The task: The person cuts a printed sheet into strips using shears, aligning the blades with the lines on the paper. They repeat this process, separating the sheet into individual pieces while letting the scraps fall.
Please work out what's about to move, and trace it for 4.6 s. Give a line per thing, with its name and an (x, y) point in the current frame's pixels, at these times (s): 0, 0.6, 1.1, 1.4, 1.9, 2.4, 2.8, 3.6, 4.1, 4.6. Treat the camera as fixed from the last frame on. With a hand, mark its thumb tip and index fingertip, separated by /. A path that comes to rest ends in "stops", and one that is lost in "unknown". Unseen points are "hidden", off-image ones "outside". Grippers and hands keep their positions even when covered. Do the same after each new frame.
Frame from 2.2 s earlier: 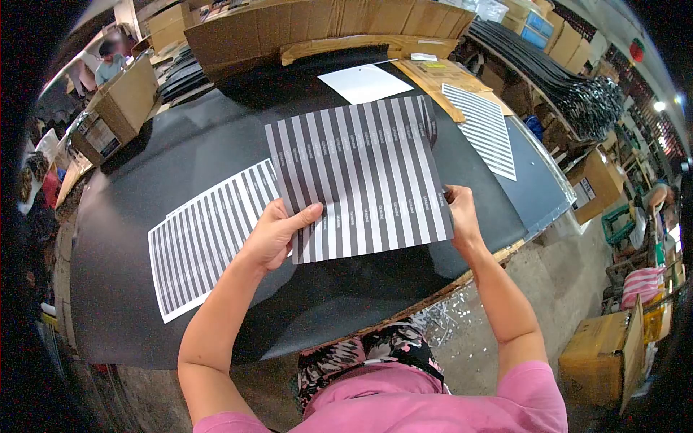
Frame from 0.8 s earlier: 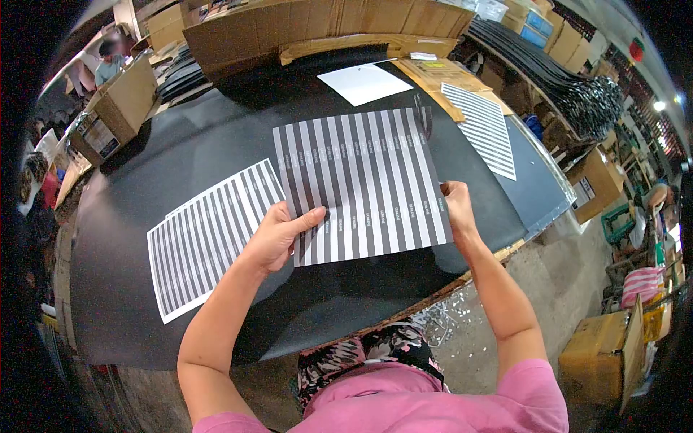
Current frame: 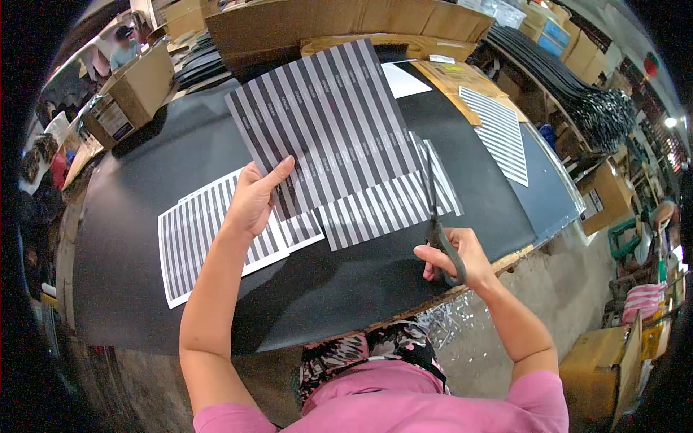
black and grey striped printed sheet: (323, 128) (336, 137) (337, 138) (335, 138) (334, 137) (335, 138) (348, 148) (348, 148) (360, 161) (361, 161)
large dark-handled shears: (435, 218) (430, 215) (430, 214) (430, 211) (430, 209) (429, 207) (433, 196) (431, 196) (439, 190) (440, 185)
left hand: (289, 159)/(292, 158) (303, 167)/(306, 164) (303, 169)/(307, 165) (304, 169)/(307, 167) (303, 167)/(307, 164) (304, 168)/(308, 167) (315, 177)/(321, 174) (314, 177)/(320, 177) (327, 187)/(331, 184) (327, 189)/(331, 184)
right hand: (419, 249)/(426, 258) (411, 246)/(423, 257) (413, 245)/(423, 257) (415, 241)/(427, 257) (417, 239)/(431, 257) (415, 240)/(433, 258) (421, 231)/(430, 244) (420, 228)/(429, 244) (419, 224)/(428, 235) (421, 222)/(430, 230)

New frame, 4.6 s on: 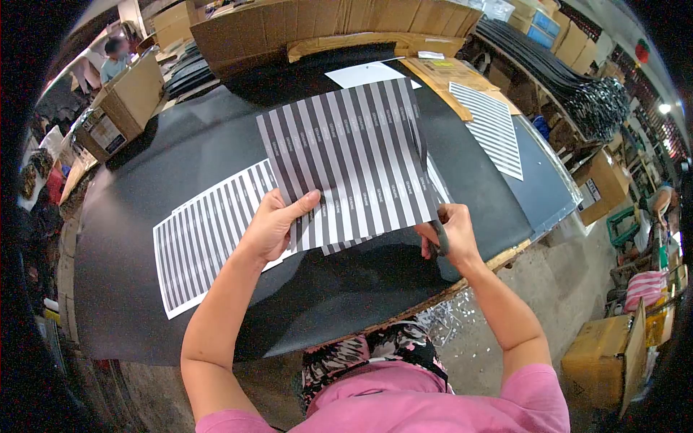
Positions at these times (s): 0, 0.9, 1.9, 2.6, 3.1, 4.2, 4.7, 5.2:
black and grey striped printed sheet: (349, 163) (359, 178) (362, 178) (368, 187) (365, 185) (308, 138) stops
large dark-handled shears: (431, 184) (433, 179) (436, 174) (431, 166) (429, 168) (409, 212) stops
left hand: (315, 194)/(319, 189) (324, 202)/(327, 200) (327, 204)/(331, 202) (334, 213)/(336, 207) (332, 209)/(335, 207) (286, 173)/(292, 167) stops
right hand: (412, 223)/(422, 230) (417, 216)/(421, 224) (419, 206)/(421, 211) (418, 193)/(419, 197) (417, 197)/(419, 204) (395, 248)/(408, 257) stops

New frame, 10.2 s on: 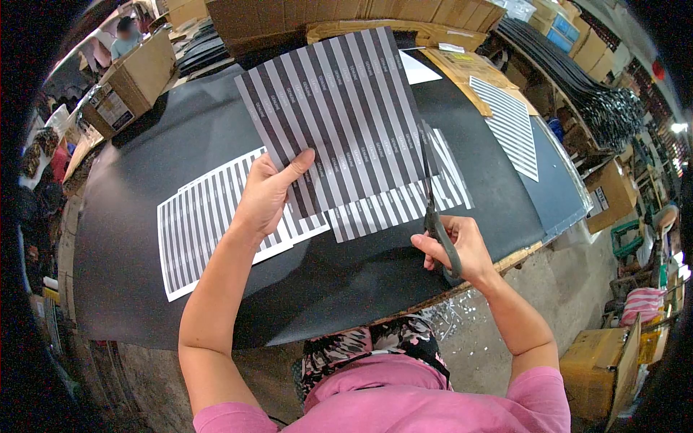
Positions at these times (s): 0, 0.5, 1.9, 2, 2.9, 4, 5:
black and grey striped printed sheet: (334, 120) (333, 120) (362, 142) (361, 143) (375, 159) (376, 159) (383, 170)
large dark-handled shears: (431, 202) (431, 200) (444, 192) (444, 193) (450, 177) (450, 175) (448, 158)
left hand: (309, 154)/(312, 151) (307, 152)/(312, 150) (330, 171)/(336, 166) (330, 171)/(336, 167) (347, 186)/(349, 180) (345, 186)/(349, 182) (352, 193)/(355, 193)
right hand: (414, 238)/(426, 247) (417, 233)/(431, 250) (424, 221)/(434, 236) (425, 222)/(433, 236) (432, 213)/(431, 217) (433, 210)/(435, 219) (430, 184)/(431, 195)

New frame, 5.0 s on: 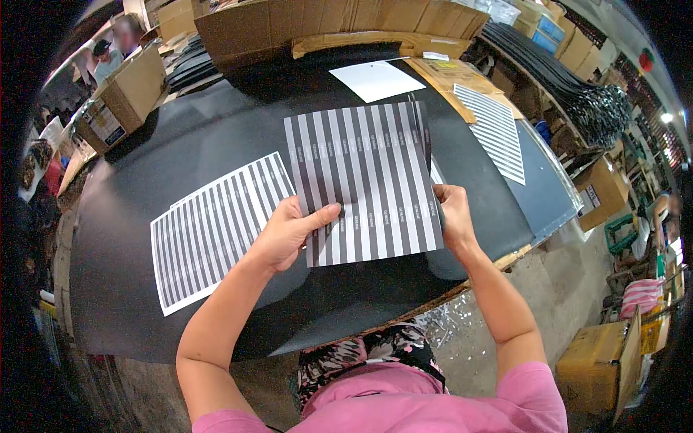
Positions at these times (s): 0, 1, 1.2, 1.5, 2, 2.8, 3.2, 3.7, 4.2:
black and grey striped printed sheet: (365, 183) (298, 130) (305, 134) (306, 135) (308, 136) (308, 137) (305, 136) (312, 142) (327, 151)
large dark-handled shears: (430, 168) (406, 214) (401, 209) (400, 208) (401, 208) (401, 208) (401, 207) (400, 206) (405, 195)
left hand: (336, 207)/(340, 206) (278, 162)/(286, 159) (286, 166)/(292, 161) (287, 168)/(296, 162) (288, 169)/(297, 164) (290, 169)/(296, 164) (288, 168)/(296, 163) (294, 172)/(301, 169) (307, 180)/(314, 177)
right hand: (413, 194)/(415, 205) (390, 251)/(402, 256) (386, 250)/(400, 256) (385, 249)/(398, 254) (386, 249)/(399, 252) (388, 245)/(405, 256) (390, 241)/(407, 257) (389, 241)/(406, 254) (394, 228)/(406, 242)

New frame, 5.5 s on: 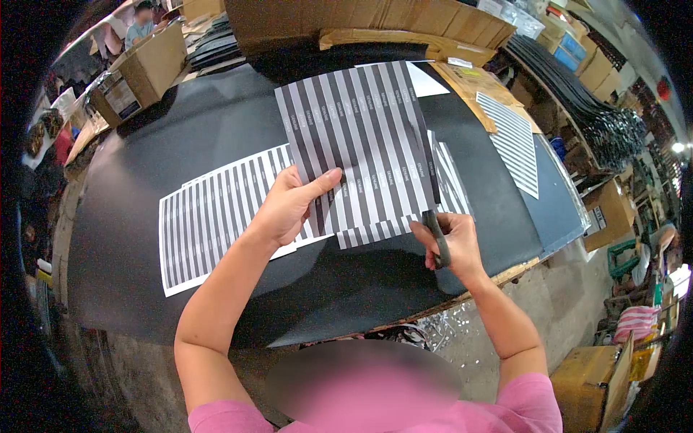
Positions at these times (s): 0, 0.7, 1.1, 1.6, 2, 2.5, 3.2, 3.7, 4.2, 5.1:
black and grey striped printed sheet: (358, 148) (379, 169) (379, 168) (379, 169) (379, 170) (390, 185) (390, 185) (350, 144) (327, 135) (344, 133)
large dark-handled shears: (430, 197) (445, 186) (445, 187) (445, 187) (444, 187) (451, 176) (450, 177) (439, 184) (432, 241) (430, 229)
narrow paper strip: hidden hidden hidden hidden hidden (455, 165) (453, 166) (446, 213) (425, 211) hidden
left hand: (335, 172)/(340, 170) (358, 193)/(360, 192) (357, 193)/(361, 191) (358, 192)/(362, 193) (359, 195)/(363, 195) (369, 208)/(371, 208) (369, 209)/(372, 204) (335, 170)/(338, 169) (316, 156)/(313, 157) (330, 162)/(336, 160)
right hand: (412, 225)/(427, 244) (426, 223)/(428, 228) (427, 222)/(430, 227) (428, 222)/(431, 229) (426, 221)/(428, 227) (430, 203)/(433, 211) (430, 204)/(433, 210) (453, 184)/(427, 202) (472, 248)/(421, 276) (408, 271)/(420, 273)

